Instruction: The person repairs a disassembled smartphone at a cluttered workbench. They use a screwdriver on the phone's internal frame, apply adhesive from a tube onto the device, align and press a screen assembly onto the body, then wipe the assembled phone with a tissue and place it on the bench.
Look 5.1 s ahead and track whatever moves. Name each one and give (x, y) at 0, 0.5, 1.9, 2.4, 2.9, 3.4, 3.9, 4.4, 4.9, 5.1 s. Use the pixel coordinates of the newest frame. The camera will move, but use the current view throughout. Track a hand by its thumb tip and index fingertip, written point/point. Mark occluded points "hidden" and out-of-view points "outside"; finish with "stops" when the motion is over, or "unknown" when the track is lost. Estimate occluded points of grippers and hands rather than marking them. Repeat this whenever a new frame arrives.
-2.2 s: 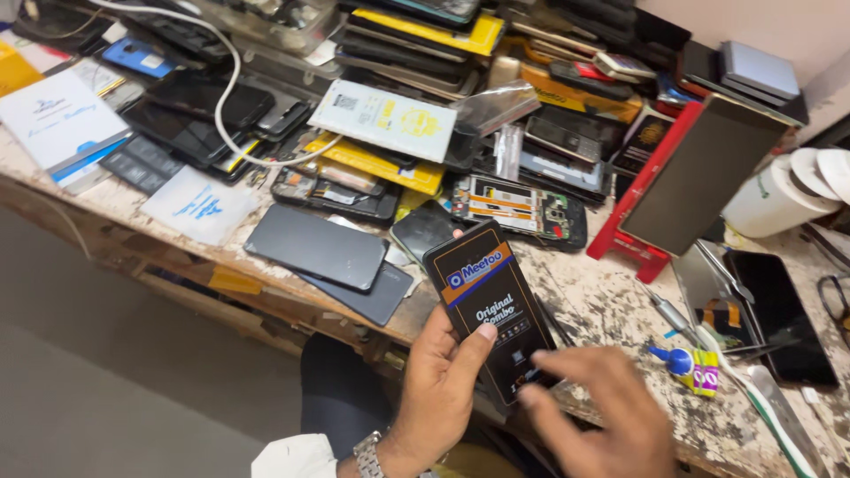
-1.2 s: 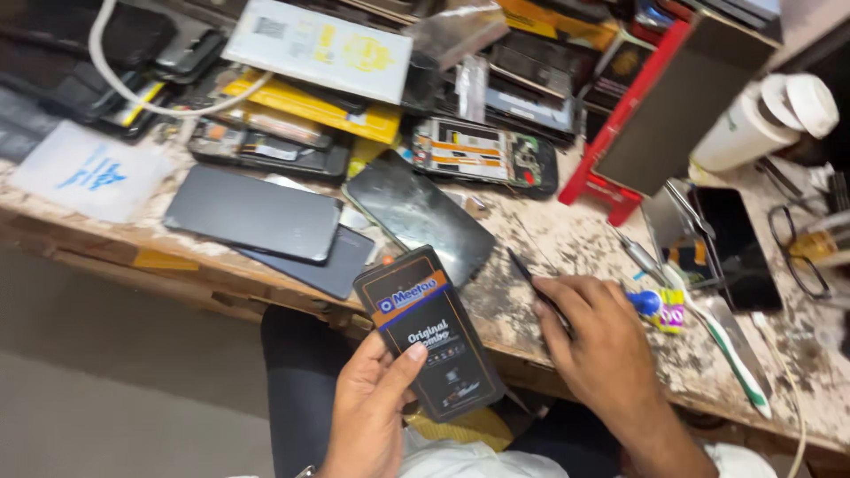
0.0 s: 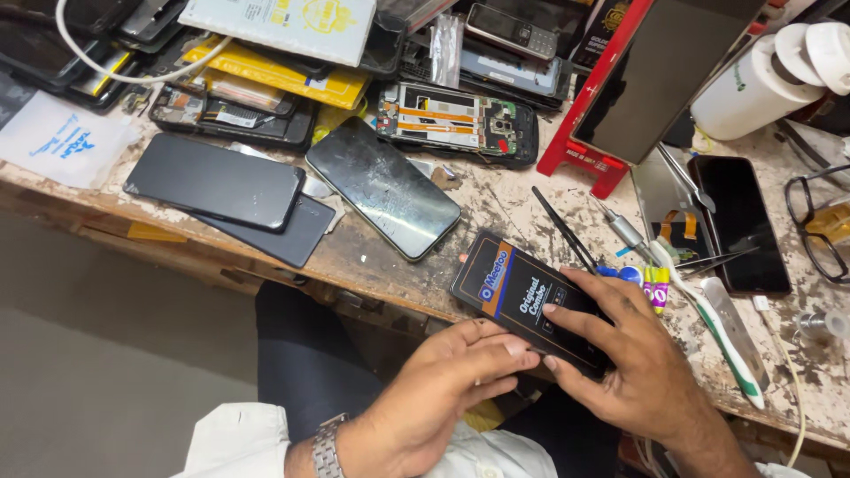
black-edged glass screen protector: hidden hidden hidden hidden (356, 288) (334, 345) (480, 375) (528, 303) (523, 306) (513, 307)
blue printed backing sheet: hidden hidden hidden hidden (356, 288) (334, 345) (480, 375) (528, 303) (523, 306) (513, 307)
left hand: (509, 346)/(522, 334) (481, 386)/(500, 358) (381, 265)/(374, 264) (378, 243)/(370, 237) (362, 293)/(362, 286) (290, 375)/(292, 360) (410, 358)/(425, 343) (455, 322)/(458, 284) (439, 322)/(450, 291) (433, 321)/(446, 293)
right hand: (552, 366)/(549, 312) (562, 353)/(556, 300) (559, 331)/(573, 290) (551, 333)/(567, 295) (561, 327)/(571, 295) (595, 329)/(611, 322) (518, 457)/(531, 398) (563, 380)/(566, 333) (563, 388)/(587, 343) (552, 398)/(583, 367)

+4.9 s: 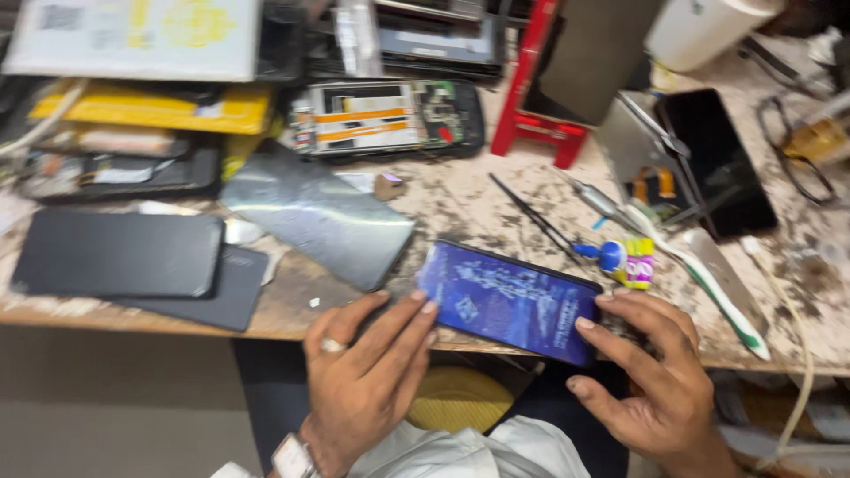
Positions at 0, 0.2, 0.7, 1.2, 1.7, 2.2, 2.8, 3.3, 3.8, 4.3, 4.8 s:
clear Meetoo printed protective film: (515, 298) (515, 298) (515, 298) (515, 298) (515, 298) (515, 298) (515, 298) (515, 298) (515, 298) (518, 304) (534, 291)
black-edged glass screen protector: (510, 303) (500, 304) (514, 304) (519, 301) (507, 300) (506, 299) (542, 329) (486, 426) (627, 419) (636, 411) (626, 414)
blue printed backing sheet: (510, 303) (500, 304) (514, 304) (519, 301) (507, 300) (506, 299) (542, 329) (486, 426) (634, 418) (641, 410) (632, 413)
left hand: (425, 339)/(429, 307) (419, 338)/(425, 309) (425, 344)/(431, 309) (442, 343)/(441, 304) (430, 339)/(431, 303) (428, 340)/(431, 303) (461, 395)/(428, 357) (506, 464)/(516, 375) (581, 432)/(573, 388) (589, 430)/(571, 382) (612, 473)/(563, 381)
right hand: (568, 376)/(584, 327) (559, 388)/(585, 351) (567, 377)/(590, 344) (570, 362)/(582, 318) (555, 367)/(569, 325) (555, 367)/(569, 328) (617, 384)/(628, 373) (591, 392)/(584, 369) (455, 265)/(441, 249) (474, 263)/(470, 255) (571, 281)/(565, 272)

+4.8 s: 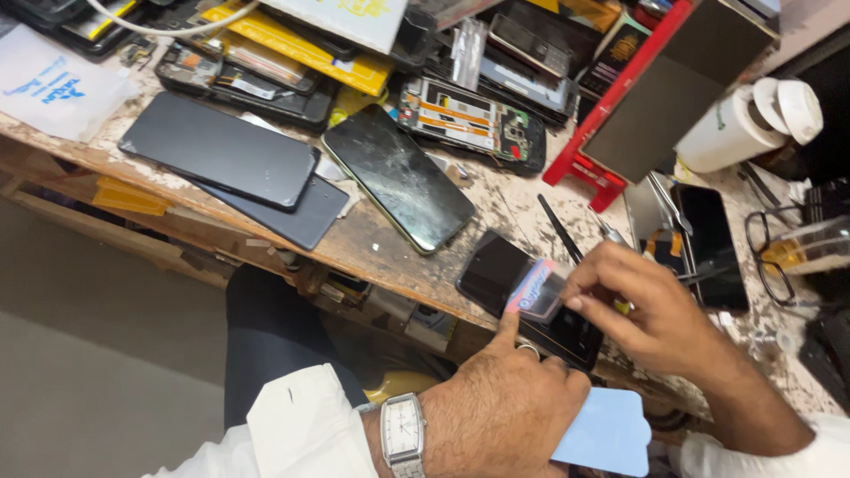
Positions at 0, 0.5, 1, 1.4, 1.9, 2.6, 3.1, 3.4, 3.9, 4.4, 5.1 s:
clear Meetoo printed protective film: (547, 299) (559, 298) (617, 324) (685, 362) (773, 263) (781, 260) (784, 242) stops
black-edged glass screen protector: (595, 430) (636, 461) outside outside (620, 477) (394, 328) (369, 319) (366, 319) (498, 344) (560, 349) (581, 378)
blue printed backing sheet: (600, 430) (643, 462) outside outside (622, 477) (386, 331) (360, 324) (358, 324) (497, 345) (558, 350) (566, 370)
left hand: outside/(543, 392) outside/(580, 418) outside/(609, 441) outside/(604, 448) outside/(623, 432) (469, 377)/(444, 262) (443, 354)/(420, 250) (438, 356)/(418, 251) (559, 422)/(551, 324) (499, 305)/(510, 304) (539, 303)/(535, 310)
right hand: (574, 304)/(571, 296) (602, 288)/(597, 282) (682, 337)/(686, 326) (787, 404)/(795, 396) outside (782, 282)/(805, 243) (573, 407)/(591, 369) (574, 414)/(613, 381) (539, 442)/(584, 363) (569, 417)/(630, 344) (622, 418)/(643, 364)

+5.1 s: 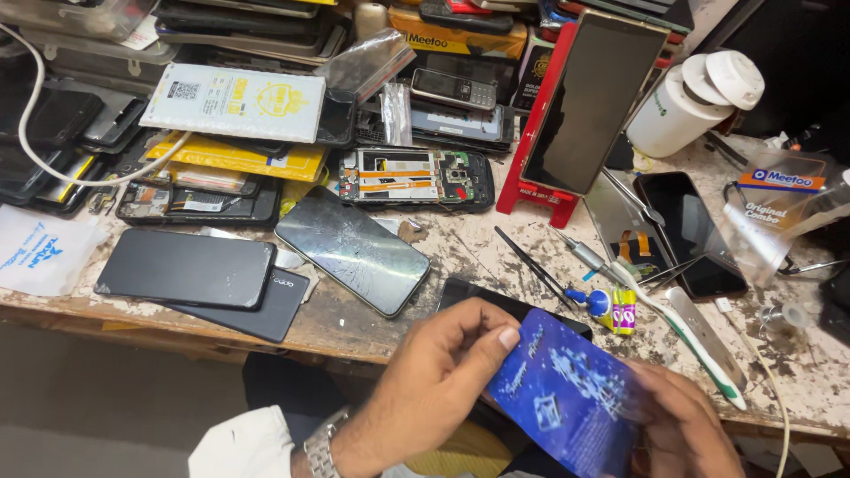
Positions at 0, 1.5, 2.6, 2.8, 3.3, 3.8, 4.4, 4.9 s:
black-edged glass screen protector: (591, 396) (539, 350) (518, 337) (517, 337) (517, 339) (516, 339) (502, 328) (501, 328)
blue printed backing sheet: (568, 393) (642, 197) stops
left hand: (514, 338)/(517, 343) (440, 366)/(456, 252) (443, 369)/(455, 256) (442, 372)/(455, 257) (441, 370)/(454, 261) (439, 363)/(454, 262) (422, 360)/(436, 271) (413, 367)/(430, 276)
right hand: (639, 432)/(651, 368) (590, 421)/(620, 347) (572, 409)/(597, 340) (571, 412)/(596, 342) (568, 415)/(593, 348) (567, 418)/(593, 349) (544, 410)/(582, 341) (532, 409)/(575, 335)

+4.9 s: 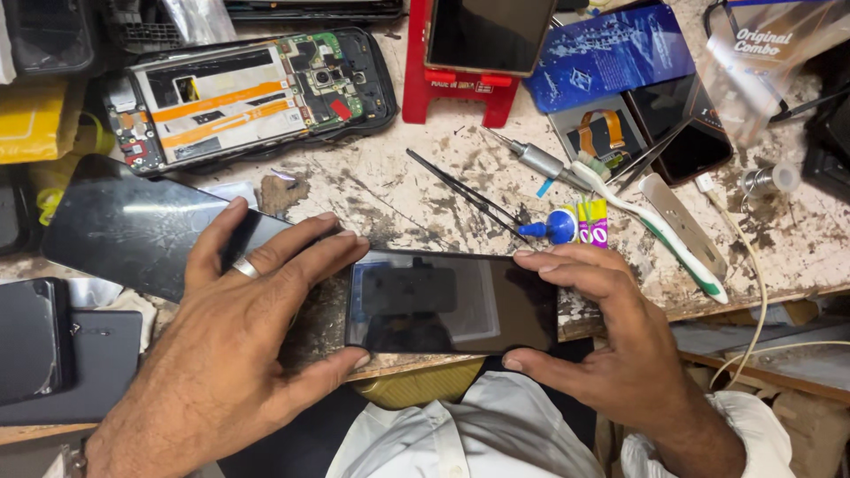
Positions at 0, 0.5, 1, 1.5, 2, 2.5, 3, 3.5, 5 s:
black smartphone: (452, 303) (452, 303) (452, 303) (452, 303) (452, 303) (452, 303) (452, 303) (470, 305) (490, 329)
black-edged glass screen protector: (453, 303) (453, 304) (453, 303) (456, 310) (456, 310) (456, 310) (456, 310) (470, 305) (490, 329)
left hand: (355, 363)/(344, 246) (356, 366)/(345, 248) (356, 360)/(349, 239) (368, 357)/(352, 239) (360, 357)/(345, 246) (377, 354)/(362, 226) (379, 358)/(351, 212) (380, 350)/(369, 203) (377, 292)/(388, 231)
right hand: (506, 363)/(545, 275) (507, 363)/(546, 277) (507, 365)/(546, 271) (524, 426)/(571, 318) (566, 344)/(618, 311) (544, 445)/(570, 386) (542, 351)/(586, 269) (537, 335)/(554, 240) (541, 341)/(607, 276)

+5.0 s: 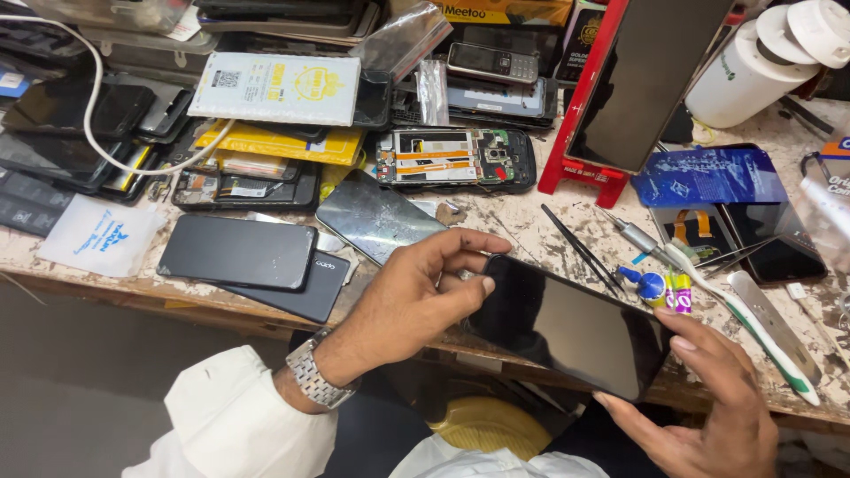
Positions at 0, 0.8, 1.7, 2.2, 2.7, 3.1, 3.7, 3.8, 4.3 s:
black smartphone: (568, 327) (563, 338) (617, 318) (627, 322) (616, 319) (609, 316) (537, 287) (525, 291) (486, 304)
black-edged glass screen protector: (568, 327) (564, 338) (618, 319) (628, 324) (617, 320) (610, 318) (538, 289) (526, 292) (486, 306)
left hand: (486, 290)/(502, 253) (487, 276)/(498, 257) (503, 295)/(517, 249) (513, 281)/(522, 251) (494, 279)/(512, 237) (490, 280)/(505, 237) (394, 271)/(505, 191) (397, 278)/(511, 196) (375, 251)/(529, 228)
right hand: (608, 397)/(678, 335) (594, 397)/(681, 358) (636, 374)/(740, 349) (623, 375)/(745, 369) (612, 380)/(746, 352) (604, 374)/(740, 353) (541, 359)/(661, 320) (528, 365)/(644, 321) (598, 371)/(617, 354)

